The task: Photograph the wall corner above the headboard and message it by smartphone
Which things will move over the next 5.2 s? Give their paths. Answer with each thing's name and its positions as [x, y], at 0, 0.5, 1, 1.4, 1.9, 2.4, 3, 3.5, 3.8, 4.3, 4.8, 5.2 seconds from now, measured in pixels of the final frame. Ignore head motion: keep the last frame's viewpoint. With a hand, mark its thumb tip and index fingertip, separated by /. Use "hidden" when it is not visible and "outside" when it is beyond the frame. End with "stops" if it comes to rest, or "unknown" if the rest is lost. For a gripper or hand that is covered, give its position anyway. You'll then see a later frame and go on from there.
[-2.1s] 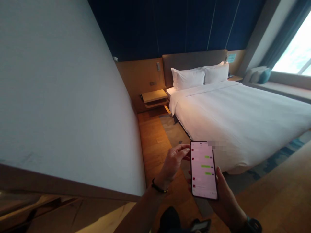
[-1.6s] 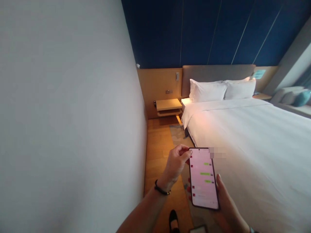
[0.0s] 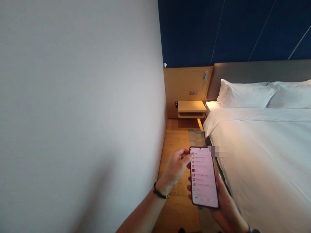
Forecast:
left hand: [194, 154]/[194, 156] [193, 154]/[192, 158] [193, 153]/[193, 158] [197, 177]/[199, 169] [198, 198]/[202, 178] stops
right hand: [215, 172]/[195, 171] [214, 175]/[195, 172] [214, 175]/[195, 173] [216, 171]/[200, 168] stops

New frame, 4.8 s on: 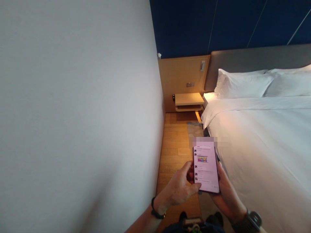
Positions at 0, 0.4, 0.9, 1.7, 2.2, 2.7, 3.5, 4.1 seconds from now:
left hand: [201, 188]/[203, 169] [201, 189]/[203, 169] [201, 186]/[202, 168] [201, 187]/[203, 168] [201, 183]/[203, 170] [201, 183]/[204, 169] [201, 176]/[202, 168] [210, 174]/[203, 160]

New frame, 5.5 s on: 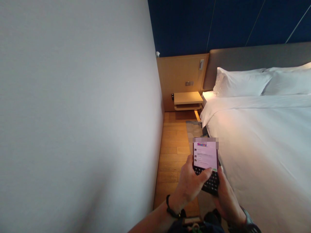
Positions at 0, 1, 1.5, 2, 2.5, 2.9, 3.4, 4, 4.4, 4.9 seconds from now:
black smartphone with red case: [206, 166] [206, 167] [206, 168] [207, 168] [209, 165] [206, 164] [200, 156] [195, 120] [197, 102] [190, 93]
left hand: [210, 170]/[204, 159] [217, 172]/[196, 143] [196, 144]/[197, 143] [197, 141]/[198, 144] [200, 159]/[202, 155] [198, 163]/[199, 159] [193, 153]/[193, 148] [191, 117]/[191, 117] [194, 100]/[194, 101] [187, 91]/[187, 92]
right hand: [217, 166]/[207, 159] [218, 165]/[207, 159] [220, 166]/[200, 161] [221, 167]/[200, 163] [222, 163]/[201, 162] [218, 161]/[200, 158] [210, 153]/[194, 152] [201, 118]/[192, 120] [202, 100]/[194, 103] [194, 91]/[188, 94]

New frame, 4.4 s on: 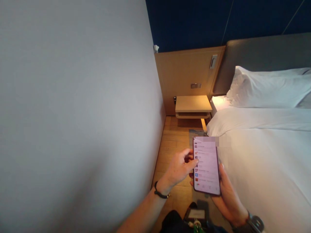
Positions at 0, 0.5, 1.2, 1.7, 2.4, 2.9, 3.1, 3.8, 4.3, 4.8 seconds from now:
black smartphone with red case: [207, 165] [195, 129] [176, 101] [173, 97] [171, 99] stops
left hand: [200, 163]/[200, 159] [189, 126]/[190, 126] [172, 100]/[173, 100] [169, 99]/[171, 95] [167, 99]/[169, 98] [166, 96]/[167, 95] [165, 94]/[165, 92] stops
right hand: [218, 163]/[200, 161] [202, 127]/[190, 128] [181, 99]/[175, 101] [178, 95]/[172, 97] [176, 96]/[170, 99] [175, 96]/[169, 101] stops

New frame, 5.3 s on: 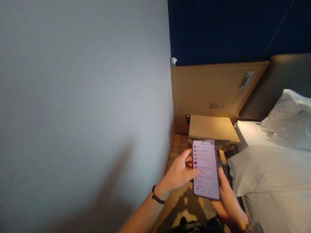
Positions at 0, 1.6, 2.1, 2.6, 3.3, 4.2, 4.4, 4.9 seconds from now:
black smartphone with red case: [206, 169] [212, 163] [207, 161] [198, 154] [191, 101] [201, 56] [201, 53] [201, 41]
right hand: [218, 166]/[201, 165] [224, 162]/[207, 159] [220, 159]/[204, 157] [209, 151]/[196, 152] [199, 98]/[188, 103] [208, 52]/[198, 56] [208, 50]/[198, 54] [209, 35]/[197, 40]

